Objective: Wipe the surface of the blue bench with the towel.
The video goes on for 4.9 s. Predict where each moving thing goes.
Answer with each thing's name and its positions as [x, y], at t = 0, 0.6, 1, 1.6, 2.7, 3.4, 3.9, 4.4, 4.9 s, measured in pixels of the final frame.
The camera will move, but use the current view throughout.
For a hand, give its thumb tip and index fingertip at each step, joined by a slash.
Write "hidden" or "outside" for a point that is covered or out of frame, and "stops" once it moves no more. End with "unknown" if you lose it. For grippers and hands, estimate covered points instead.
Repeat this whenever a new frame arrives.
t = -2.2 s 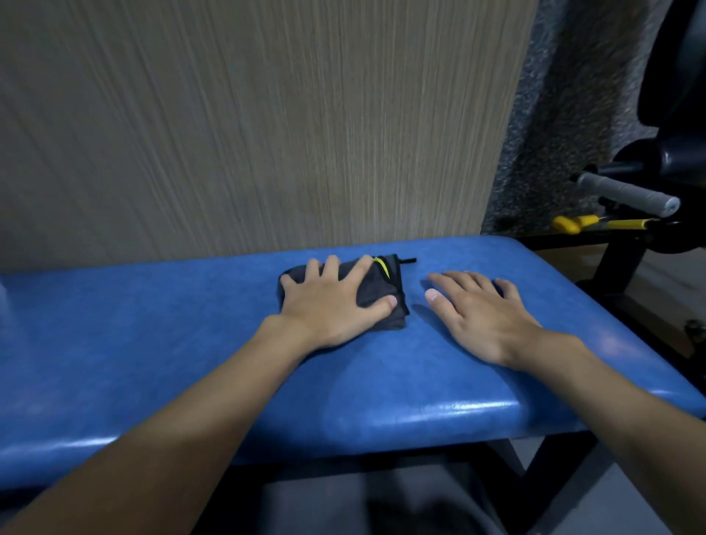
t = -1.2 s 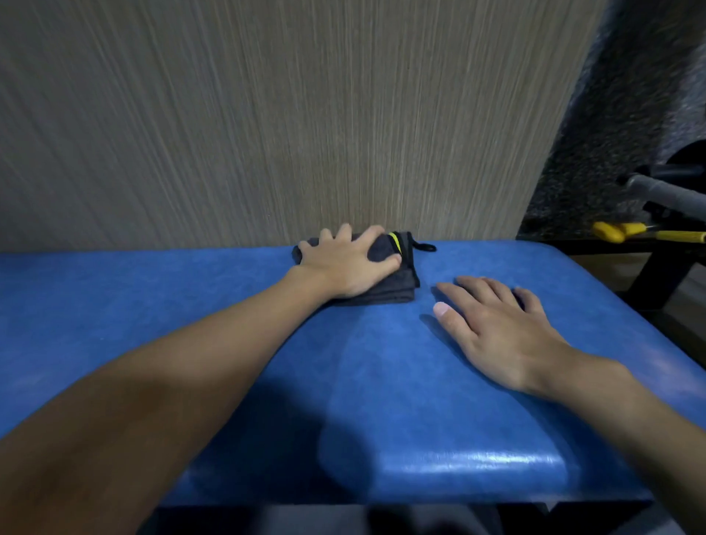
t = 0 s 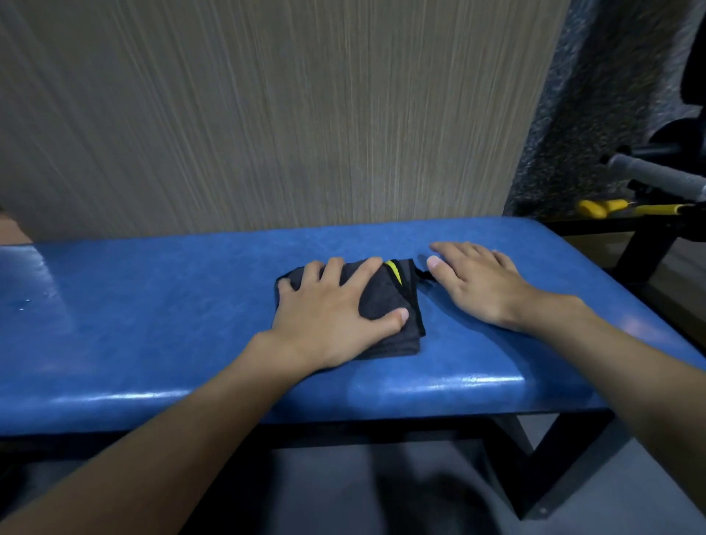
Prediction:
dark gray towel with yellow accent: [353, 308] [346, 233] [347, 287] [336, 334] [331, 236] [300, 313] [299, 307] [327, 237] [280, 323]
left hand: [405, 310]/[379, 258] [383, 231]/[361, 206] [388, 294]/[370, 250] [277, 288]/[290, 258] [253, 317]/[266, 272] [243, 315]/[251, 265] [227, 319]/[249, 277] [224, 321]/[251, 274] [223, 316]/[241, 279]
right hand: [430, 259]/[430, 245] [425, 271]/[421, 263] [430, 267]/[424, 261] [315, 291]/[329, 272] [306, 232]/[310, 214] [278, 317]/[280, 274] [272, 301]/[282, 264] [298, 233]/[306, 216] [254, 328]/[264, 281]

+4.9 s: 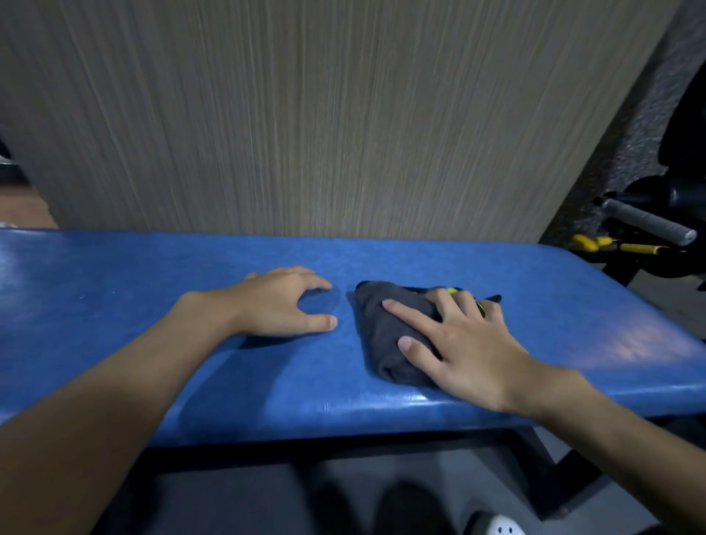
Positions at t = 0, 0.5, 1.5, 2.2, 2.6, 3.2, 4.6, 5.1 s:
dark gray towel with yellow accent: [421, 333] [409, 306] [410, 339] [385, 249] [388, 269] [403, 346] [392, 338] [365, 243]
left hand: [341, 324]/[332, 286] [331, 319]/[323, 284] [318, 309]/[312, 285] [322, 317]/[316, 278] [322, 318]/[315, 278] [318, 322]/[311, 281] [312, 319]/[306, 288] [312, 320]/[305, 280]
right hand: [407, 337]/[388, 291] [384, 303]/[374, 273] [392, 353]/[372, 303] [352, 250]/[354, 236] [356, 274]/[356, 259] [372, 362]/[365, 326] [357, 355]/[353, 311] [331, 242]/[338, 233]

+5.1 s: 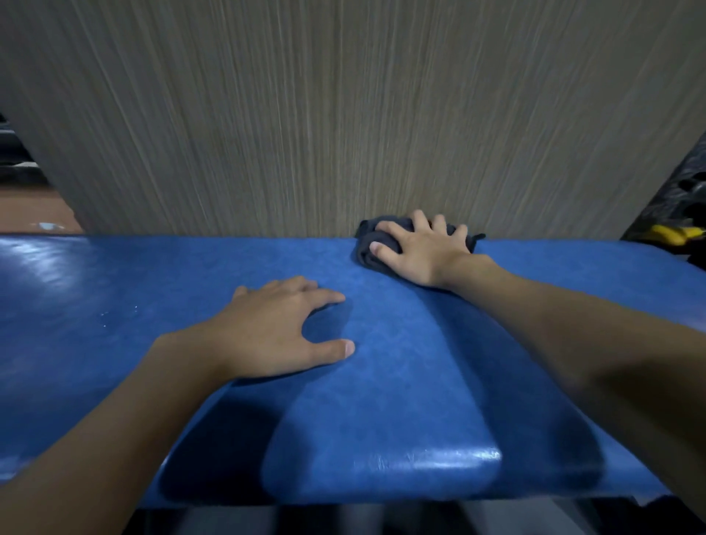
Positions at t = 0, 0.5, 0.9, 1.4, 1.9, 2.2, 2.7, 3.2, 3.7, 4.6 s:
dark gray towel with yellow accent: [411, 245] [436, 340] [450, 386] [401, 244] [412, 324] [432, 409] [430, 391] [398, 309] [380, 254] [409, 398]
left hand: [357, 345]/[345, 292] [348, 344]/[338, 296] [338, 360]/[331, 308] [341, 360]/[327, 304] [324, 361]/[304, 314] [313, 343]/[306, 310] [498, 393]/[449, 320] [461, 300]/[414, 263] [426, 245]/[392, 229] [493, 409]/[434, 308]
right hand: [373, 245]/[379, 232] [402, 364]/[391, 312] [413, 415]/[396, 339] [366, 245]/[371, 229] [370, 346]/[361, 303] [406, 446]/[372, 349] [521, 307]/[503, 320] [471, 295]/[464, 279] [467, 284]/[454, 273] [483, 269]/[472, 296]

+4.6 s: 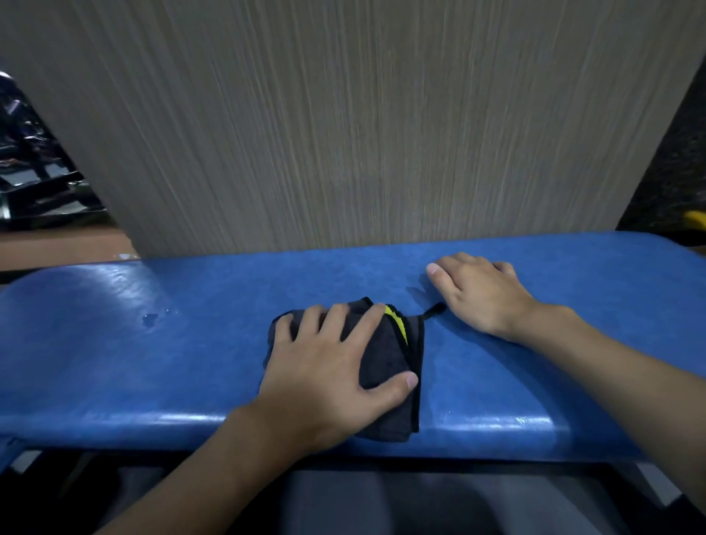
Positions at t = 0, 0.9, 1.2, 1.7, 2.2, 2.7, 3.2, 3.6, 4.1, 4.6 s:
dark gray towel with yellow accent: [349, 370] [341, 270] [339, 325] [331, 356] [340, 260] [333, 326] [331, 333] [341, 261] [330, 304] [312, 373]
left hand: [407, 375]/[381, 300] [381, 267]/[359, 241] [388, 329]/[365, 285] [390, 352]/[367, 298] [378, 252]/[360, 235] [382, 325]/[359, 282] [382, 329]/[363, 286] [378, 252]/[360, 236] [373, 301]/[352, 269] [372, 371]/[351, 306]
right hand: [434, 265]/[437, 290] [415, 285]/[414, 275] [421, 280]/[420, 266] [414, 272]/[410, 272] [407, 290]/[408, 277] [416, 280]/[416, 265] [409, 268]/[408, 261] [404, 282]/[408, 276] [408, 277]/[409, 271] [403, 273]/[409, 297]

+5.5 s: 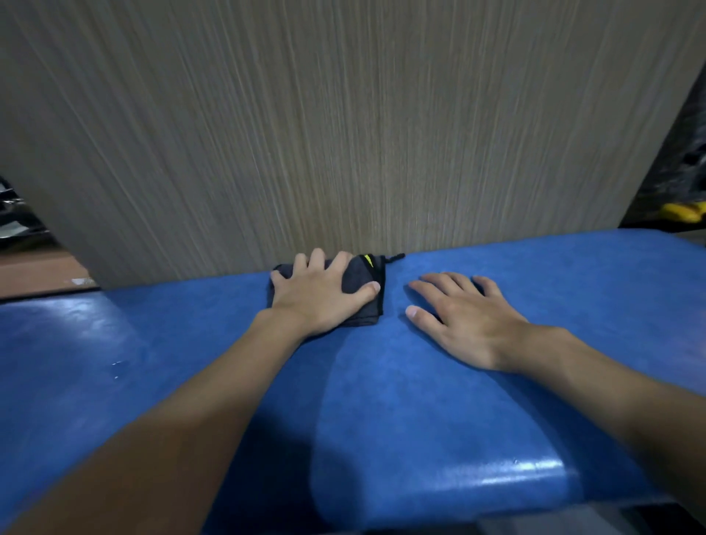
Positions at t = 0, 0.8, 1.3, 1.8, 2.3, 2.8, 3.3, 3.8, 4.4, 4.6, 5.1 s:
dark gray towel with yellow accent: [331, 290] [314, 423] [317, 279] [307, 335] [282, 435] [299, 298] [298, 303] [273, 425] [290, 302] [292, 282] [280, 348]
left hand: [375, 281]/[347, 263] [385, 410]/[355, 342] [356, 266]/[337, 251] [353, 327]/[333, 290] [354, 428]/[327, 355] [342, 284]/[320, 264] [340, 292]/[317, 267] [335, 423]/[310, 349] [330, 289]/[310, 269] [330, 269]/[311, 256] [327, 337]/[304, 303]
right hand: [411, 306]/[408, 285] [391, 294]/[385, 286] [381, 317]/[386, 282] [389, 305]/[393, 281] [388, 304]/[388, 291] [370, 313]/[372, 288] [372, 311]/[375, 289] [375, 311]/[374, 299] [351, 320]/[359, 290] [350, 321]/[357, 292] [356, 311]/[363, 284]

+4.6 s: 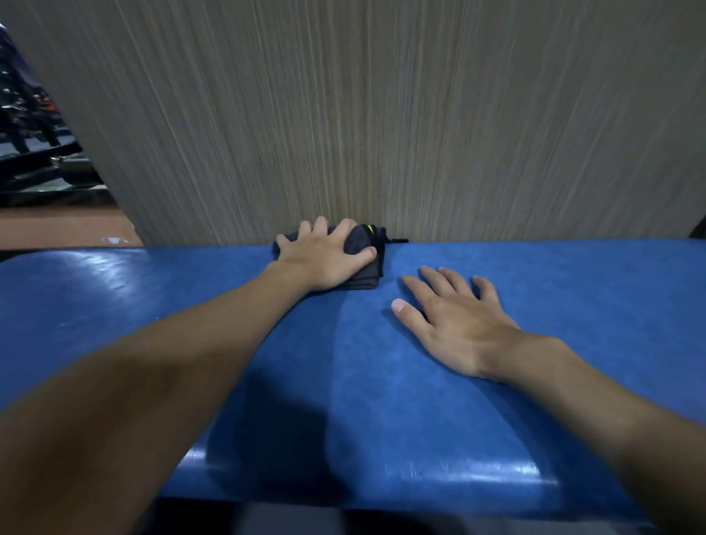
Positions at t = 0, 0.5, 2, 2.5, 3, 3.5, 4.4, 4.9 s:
dark gray towel with yellow accent: [333, 258] [323, 321] [304, 316] [274, 401] [306, 271] [298, 286] [281, 308] [290, 263]
left hand: [374, 248]/[353, 234] [374, 315]/[349, 279] [351, 311]/[330, 275] [334, 391]/[314, 331] [346, 261]/[327, 243] [339, 279]/[321, 250] [324, 300]/[306, 262] [326, 259]/[309, 235]
right hand: [399, 302]/[402, 274] [405, 292]/[409, 267] [395, 298]/[399, 262] [388, 290]/[387, 268] [374, 304]/[382, 272] [379, 300]/[389, 270] [354, 280]/[365, 257] [349, 286]/[360, 263]

